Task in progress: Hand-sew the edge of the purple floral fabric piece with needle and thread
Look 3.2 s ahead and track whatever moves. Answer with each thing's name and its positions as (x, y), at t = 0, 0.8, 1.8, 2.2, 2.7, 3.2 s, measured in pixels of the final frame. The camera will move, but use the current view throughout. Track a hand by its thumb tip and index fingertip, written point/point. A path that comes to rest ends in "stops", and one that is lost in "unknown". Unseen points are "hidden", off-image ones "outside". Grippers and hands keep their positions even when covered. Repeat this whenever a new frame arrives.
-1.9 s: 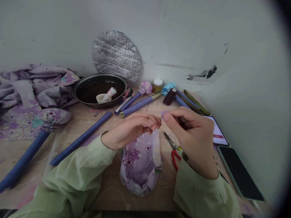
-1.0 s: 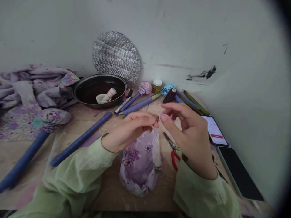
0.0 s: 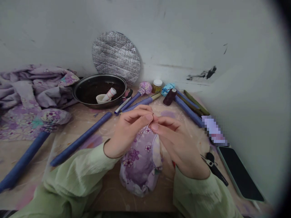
sewing needle with dark thread: (153, 118) (152, 118) (150, 113) (145, 113) (113, 97) (152, 121)
left hand: (153, 116)/(157, 119) (153, 114)/(155, 122) (149, 112)/(152, 121) (145, 111)/(146, 120) (89, 84)/(94, 100) (146, 121)/(148, 131)
right hand: (149, 126)/(152, 126) (149, 128)/(152, 128) (157, 116)/(154, 118) (141, 128)/(141, 131) (143, 124)/(140, 126) (173, 99)/(170, 101)

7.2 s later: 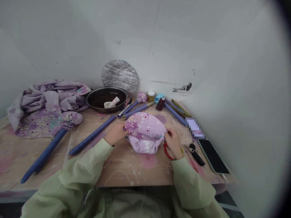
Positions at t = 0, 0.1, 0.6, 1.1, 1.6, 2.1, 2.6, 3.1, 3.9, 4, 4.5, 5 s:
small purple floral fabric piece: (145, 133) (144, 132) (143, 134) (143, 147) (145, 147) (142, 141) (141, 143) (141, 137) (133, 131) (133, 130) (136, 128) (140, 136)
right hand: (163, 131)/(162, 133) (160, 130)/(161, 131) (146, 148)/(145, 147) (156, 152)/(156, 152) (155, 141)/(154, 142) (151, 129)/(148, 127) (154, 136)/(149, 131) (155, 126)/(152, 122) (141, 117)/(145, 109) (140, 118)/(147, 107) (146, 119)/(145, 111) (155, 119)/(151, 111)

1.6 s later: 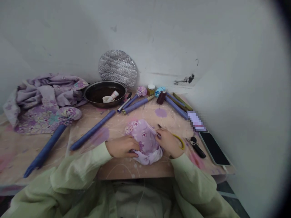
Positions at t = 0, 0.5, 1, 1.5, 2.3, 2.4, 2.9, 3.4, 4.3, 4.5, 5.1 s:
small purple floral fabric piece: (145, 142) (142, 135) (141, 138) (141, 132) (134, 127) (134, 126) (137, 124) (141, 134) (137, 135) (138, 134) (138, 142)
left hand: (138, 157)/(140, 156) (146, 144)/(144, 140) (142, 129)/(143, 124) (145, 117)/(147, 115) (134, 108)/(135, 110) (133, 108)/(135, 109) (135, 108)/(136, 109) (135, 110)/(136, 109) (134, 123)/(132, 118) (132, 117)/(135, 114) (131, 125)/(133, 124)
right hand: (156, 135)/(154, 136) (151, 123)/(148, 121) (155, 131)/(150, 125) (156, 120)/(152, 117) (140, 111)/(145, 103) (139, 113)/(147, 100) (146, 114)/(145, 105) (155, 113)/(151, 105) (150, 125)/(153, 113) (156, 126)/(155, 115) (141, 126)/(137, 120)

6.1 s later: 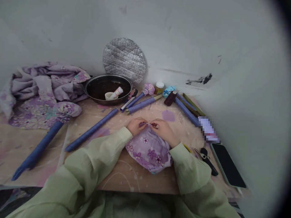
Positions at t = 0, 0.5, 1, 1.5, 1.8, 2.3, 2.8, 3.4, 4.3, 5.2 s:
sewing needle with dark thread: hidden (156, 122) (148, 125) (148, 125) (147, 126) (146, 127) (148, 126) (150, 125) (158, 122) (157, 126)
left hand: (146, 125)/(148, 125) (146, 125)/(147, 125) (144, 125)/(145, 125) (142, 125)/(143, 125) (144, 125)/(144, 125) (142, 128)/(146, 127) (145, 127)/(148, 127) (145, 128)/(148, 126) (153, 123)/(154, 123) (153, 126)/(157, 127)
right hand: (151, 126)/(148, 126) (157, 120)/(154, 121) (148, 127)/(147, 129) (149, 127)/(148, 128) (149, 128)/(146, 129) (148, 129)/(145, 130) (148, 128)/(147, 129) (150, 126)/(149, 127) (161, 124)/(158, 123) (157, 129)/(157, 124)

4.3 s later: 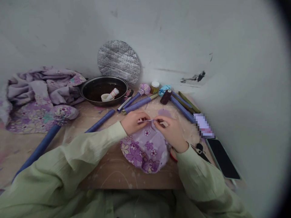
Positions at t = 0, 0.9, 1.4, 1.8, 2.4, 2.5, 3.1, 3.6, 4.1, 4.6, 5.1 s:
small purple floral fabric piece: (145, 148) (145, 151) (145, 150) (145, 149) (144, 153) (143, 151) (141, 147) (142, 143) (144, 145) (143, 138) (146, 135)
sewing needle with dark thread: (152, 121) (151, 124) (151, 125) (152, 125) (152, 130) (153, 131) (154, 125) hidden hidden hidden hidden
left hand: (148, 122)/(149, 122) (147, 124)/(152, 125) (149, 124)/(151, 124) (147, 125)/(151, 126) (147, 126)/(149, 128) (147, 126)/(151, 129) (149, 125)/(151, 125) (146, 124)/(147, 124) (149, 125)/(146, 125) (144, 119)/(142, 121) (144, 119)/(141, 121)
right hand: (155, 122)/(152, 122) (152, 127)/(151, 122) (153, 126)/(151, 126) (153, 126)/(151, 125) (153, 132)/(153, 136) (153, 133)/(153, 137) (154, 128)/(153, 122) (157, 127)/(153, 124) (155, 122)/(152, 122) (156, 132)/(157, 121) (158, 125)/(156, 122)

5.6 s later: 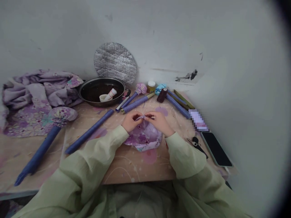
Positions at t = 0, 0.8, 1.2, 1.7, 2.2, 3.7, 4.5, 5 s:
small purple floral fabric piece: (144, 134) (143, 135) (143, 135) (142, 135) (142, 135) (139, 133) (135, 133) (135, 133)
left hand: (143, 120)/(143, 118) (142, 122)/(144, 119) (139, 119)/(142, 118) (138, 121)/(142, 116) (139, 120)/(138, 119) (138, 116)/(136, 116) (133, 115)/(134, 111) (134, 114)/(133, 113)
right hand: (145, 118)/(143, 118) (144, 120)/(143, 121) (144, 120)/(144, 121) (143, 121)/(140, 121) (142, 121)/(140, 122) (148, 112)/(146, 114) (137, 115)/(136, 116) (136, 114)/(134, 116)

